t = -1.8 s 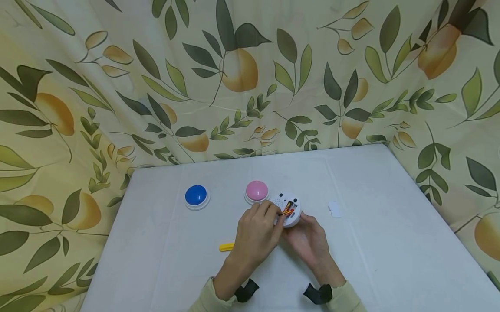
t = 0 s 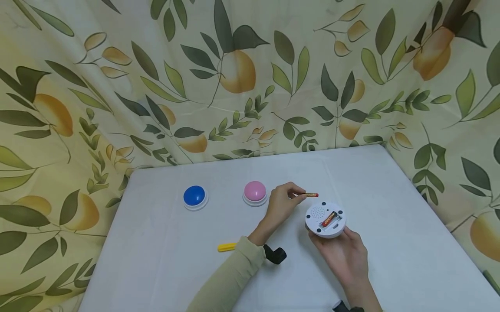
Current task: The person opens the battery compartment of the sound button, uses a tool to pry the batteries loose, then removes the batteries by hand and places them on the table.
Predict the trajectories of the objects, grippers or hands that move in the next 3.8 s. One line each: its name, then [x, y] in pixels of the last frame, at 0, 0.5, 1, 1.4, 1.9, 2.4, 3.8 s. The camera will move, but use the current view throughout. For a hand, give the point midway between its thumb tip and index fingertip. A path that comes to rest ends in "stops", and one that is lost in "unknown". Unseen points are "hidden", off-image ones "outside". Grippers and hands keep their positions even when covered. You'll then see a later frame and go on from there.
orange battery: [329, 219] [329, 221] [327, 220] [326, 221] [324, 220] [322, 221] [316, 209]
left hand: [314, 194] [311, 196] [307, 199] [304, 199] [310, 200] [319, 204] [322, 205]

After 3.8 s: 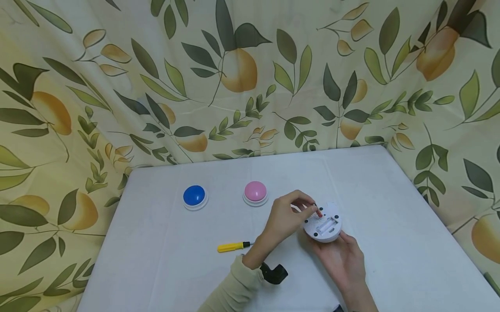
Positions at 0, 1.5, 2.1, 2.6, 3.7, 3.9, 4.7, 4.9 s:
green sound button: [323, 223] [330, 225] [327, 214] [325, 191] [310, 173] [308, 174] stops
orange battery: [317, 211] [304, 211] stops
left hand: [323, 206] [308, 211] [305, 214] [303, 214] [268, 196] [267, 195] [260, 191] [258, 189]
right hand: [341, 220] [350, 223] [346, 208] [338, 183] [317, 168] [314, 170] [310, 173] [310, 173]

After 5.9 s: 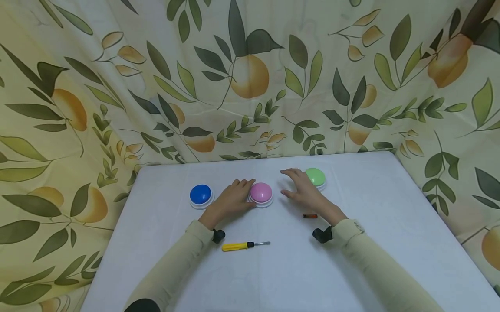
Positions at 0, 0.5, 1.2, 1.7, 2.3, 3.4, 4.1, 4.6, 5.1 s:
pink sound button: [261, 194] [261, 194] [262, 195] [258, 195] [255, 201] [235, 201] [237, 208] [242, 209] [243, 210]
left hand: [265, 193] [267, 193] [268, 193] [265, 192] [265, 200] [246, 201] [244, 205] [250, 207] [253, 208]
right hand: [290, 182] [275, 194] [274, 194] [271, 194] [264, 200] [263, 212] [255, 220] [258, 219] [261, 217]

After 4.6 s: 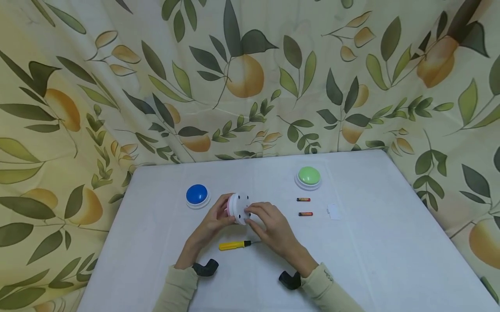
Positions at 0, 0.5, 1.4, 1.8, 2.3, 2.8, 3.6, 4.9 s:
white battery cover: [246, 212] [247, 213] [251, 215] [251, 214] [249, 214] [252, 212] [250, 210] [277, 210]
right hand: [254, 217] [257, 216] [259, 217] [257, 216] [254, 216] [257, 214] [261, 211] [288, 206]

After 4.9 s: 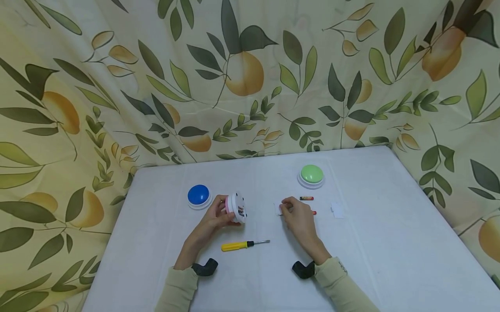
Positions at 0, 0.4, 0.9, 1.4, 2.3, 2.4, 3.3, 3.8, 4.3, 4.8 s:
pink sound button: [236, 208] [235, 208] [233, 206] [227, 203] [224, 201] [223, 202] [228, 186] [231, 182] [236, 184] [242, 187]
yellow screwdriver: [243, 244] [243, 244] [243, 244] [243, 244] [232, 252] [232, 253] [261, 218] [275, 193] [287, 181] [285, 179]
left hand: [244, 206] [243, 206] [240, 204] [231, 199] [223, 194] [222, 193] [227, 179] [231, 175] [235, 176] [240, 179]
right hand: [290, 205] [291, 207] [284, 206] [260, 223] [239, 252] [240, 253] [262, 209] [286, 182] [302, 173] [301, 173]

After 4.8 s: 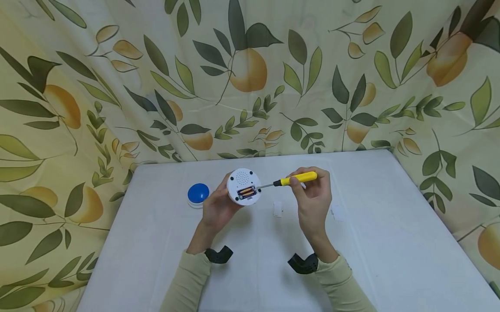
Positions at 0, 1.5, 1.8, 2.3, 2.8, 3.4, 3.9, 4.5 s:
yellow screwdriver: [288, 180] [287, 180] [288, 180] [284, 182] [283, 183] [288, 180] [289, 181] [275, 194]
right hand: [304, 175] [304, 173] [304, 172] [302, 174] [300, 174] [308, 173] [307, 174] [281, 191]

